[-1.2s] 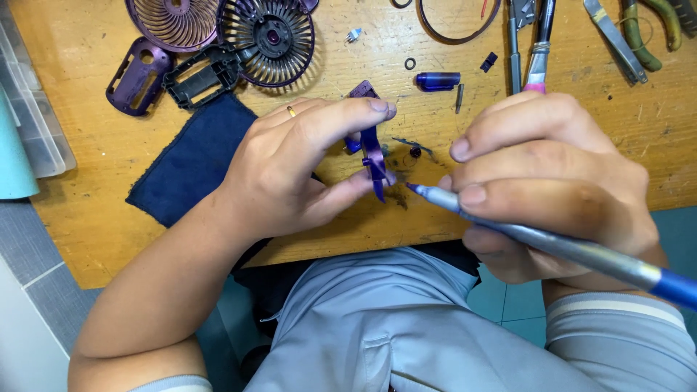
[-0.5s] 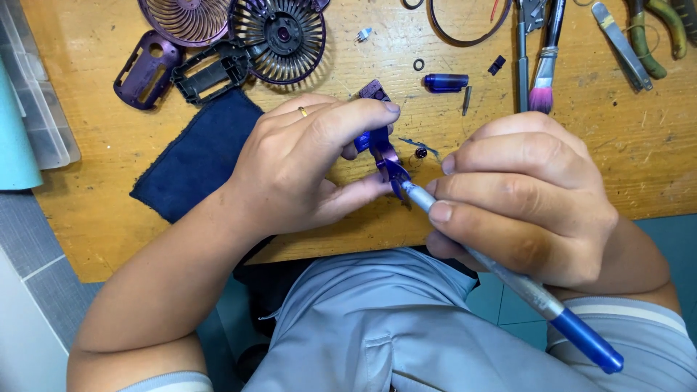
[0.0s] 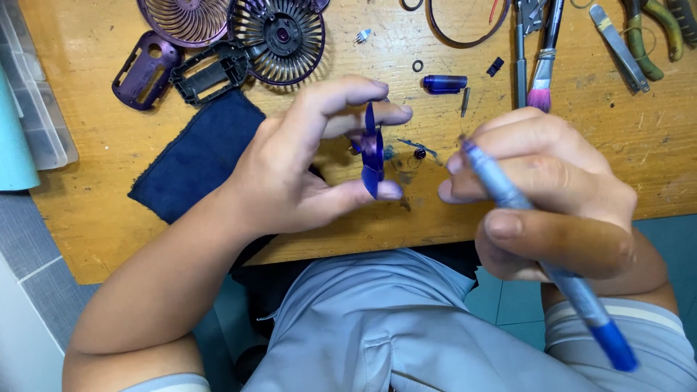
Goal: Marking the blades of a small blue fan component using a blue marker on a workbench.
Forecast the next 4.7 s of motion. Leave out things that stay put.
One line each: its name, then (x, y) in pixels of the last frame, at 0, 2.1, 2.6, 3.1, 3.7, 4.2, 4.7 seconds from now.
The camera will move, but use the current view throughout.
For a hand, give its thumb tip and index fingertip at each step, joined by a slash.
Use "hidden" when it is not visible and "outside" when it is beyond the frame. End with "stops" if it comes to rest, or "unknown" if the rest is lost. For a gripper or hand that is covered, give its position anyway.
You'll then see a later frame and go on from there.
small blue five-blade fan propeller: (372, 150) (325, 45) (318, 35) (321, 41) (332, 68) (351, 95) (354, 112)
blue and silver marker: (548, 253) hidden hidden hidden (486, 64) (486, 102) (483, 91)
left hand: (394, 200)/(372, 90) (341, 81)/outside (338, 73)/outside (341, 81)/outside (351, 107)/(303, 6) (377, 144)/(325, 45) (388, 164)/(329, 108)

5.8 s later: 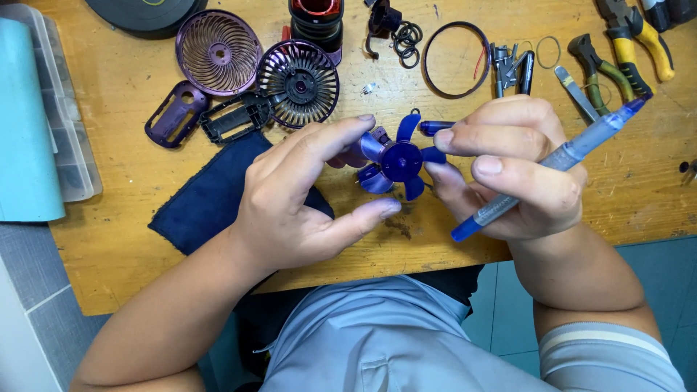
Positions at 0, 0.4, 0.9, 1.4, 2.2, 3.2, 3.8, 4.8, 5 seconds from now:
small blue five-blade fan propeller: (401, 161) (402, 165) (391, 152) (399, 147) (389, 153) (393, 156) (396, 158) stops
blue and silver marker: (549, 170) (547, 161) (543, 140) (614, 138) (555, 213) (528, 213) (530, 209) (524, 214) (535, 215)
left hand: (398, 204)/(364, 124) (401, 206)/(367, 136) (378, 188)/(369, 137) (391, 188)/(366, 122) (381, 187)/(360, 126) (388, 187)/(361, 129) (390, 192)/(365, 134) (390, 197)/(367, 138) (391, 198)/(368, 137)
right hand: (434, 163)/(485, 167) (438, 167)/(481, 160) (446, 159)/(489, 134) (593, 150)/(599, 67) (480, 194)/(487, 173) (456, 199)/(459, 173) (460, 197)/(462, 170) (461, 202)/(456, 174) (469, 200)/(466, 171)

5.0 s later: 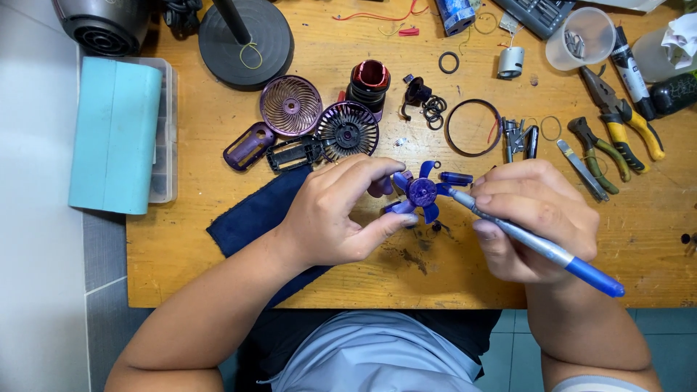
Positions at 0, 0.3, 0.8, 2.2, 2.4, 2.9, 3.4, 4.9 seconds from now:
small blue five-blade fan propeller: (421, 192) (422, 194) (422, 197) (404, 212) stops
blue and silver marker: (529, 240) (544, 226) (486, 211) (549, 229) (547, 232) (526, 249) stops
left hand: (415, 219)/(401, 171) (414, 221)/(400, 175) (414, 226)/(400, 178) (427, 248)/(409, 177) stops
right hand: (478, 224)/(476, 203) (496, 201)/(496, 197) (437, 208)/(458, 198) (495, 226)/(479, 202) (490, 230)/(479, 206) (469, 235)/(457, 218) (468, 234)/(454, 220) (463, 233)/(453, 215)

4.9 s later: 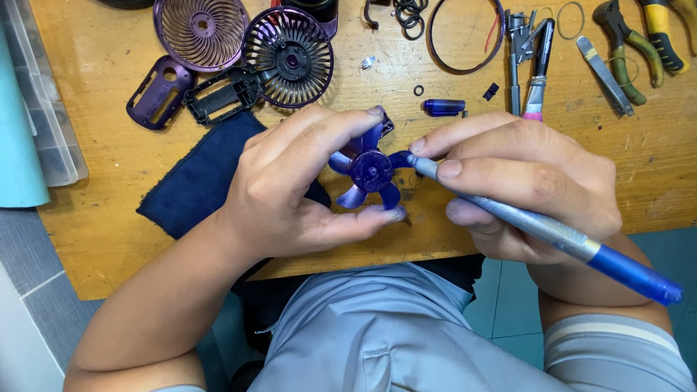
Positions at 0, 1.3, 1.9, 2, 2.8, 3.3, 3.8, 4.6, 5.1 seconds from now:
blue and silver marker: (541, 228) (545, 226) (560, 199) (558, 198) (544, 217) (549, 207) (541, 216) (548, 210) (549, 210)
right hand: (455, 205)/(440, 176) (452, 204)/(439, 177) (475, 196)/(461, 164) (474, 193)/(461, 161) (459, 201)/(443, 176) (469, 191)/(458, 163) (461, 207)/(449, 178) (465, 201)/(454, 170) (465, 199)/(453, 169)

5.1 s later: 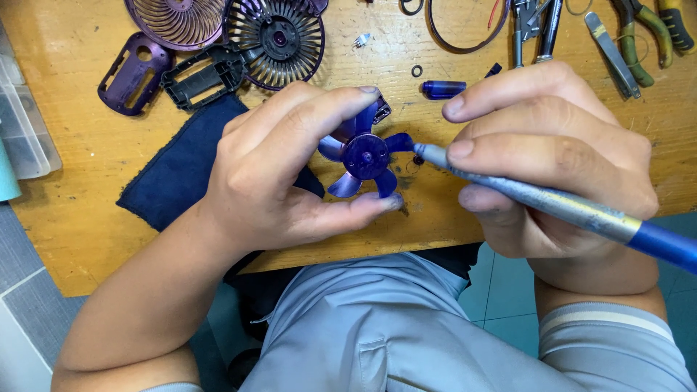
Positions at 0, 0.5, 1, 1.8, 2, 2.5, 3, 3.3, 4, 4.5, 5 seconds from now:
small blue five-blade fan propeller: (366, 157) (365, 155) (364, 154) (365, 156) (366, 156) (366, 165) (355, 169) (361, 162) (378, 146) (395, 138) (388, 132)
blue and silver marker: (564, 205) (567, 202) (569, 193) (577, 200) (572, 202) (520, 126) (483, 149) (484, 145) (494, 129) (523, 121) (598, 164)
left hand: (401, 198)/(366, 99) (399, 196)/(364, 96) (398, 197)/(363, 96) (398, 197)/(364, 97) (401, 197)/(364, 100) (407, 203)/(360, 107) (397, 187)/(326, 119) (403, 184)/(330, 114) (407, 193)/(331, 107) (398, 168)/(365, 100) (392, 157)/(355, 101)
right hand: (471, 192)/(457, 158) (476, 193)/(460, 160) (480, 187)/(465, 153) (484, 191)/(471, 153) (483, 195)/(466, 158) (458, 158)/(484, 101) (410, 181)/(451, 114) (409, 162)/(457, 110) (423, 137)/(474, 91) (444, 125)/(511, 83) (511, 148)/(516, 115)

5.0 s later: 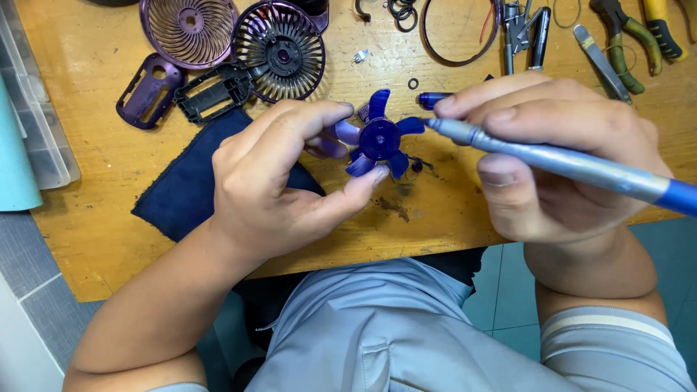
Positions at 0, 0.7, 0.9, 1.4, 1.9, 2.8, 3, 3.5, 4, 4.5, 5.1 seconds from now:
blue and silver marker: (572, 166) (536, 192) (549, 188) (538, 192) (545, 186) (554, 189) (553, 187) (551, 191) (563, 188) (563, 178) (554, 187)
right hand: (493, 152)/(496, 122) (446, 169)/(448, 143) (451, 168)/(454, 142) (448, 176)/(449, 145) (451, 167)/(448, 142) (457, 176)/(454, 151) (460, 172)/(457, 143) (457, 175)/(454, 150) (470, 176)/(465, 152) (477, 171)/(473, 139) (465, 176)/(457, 147)

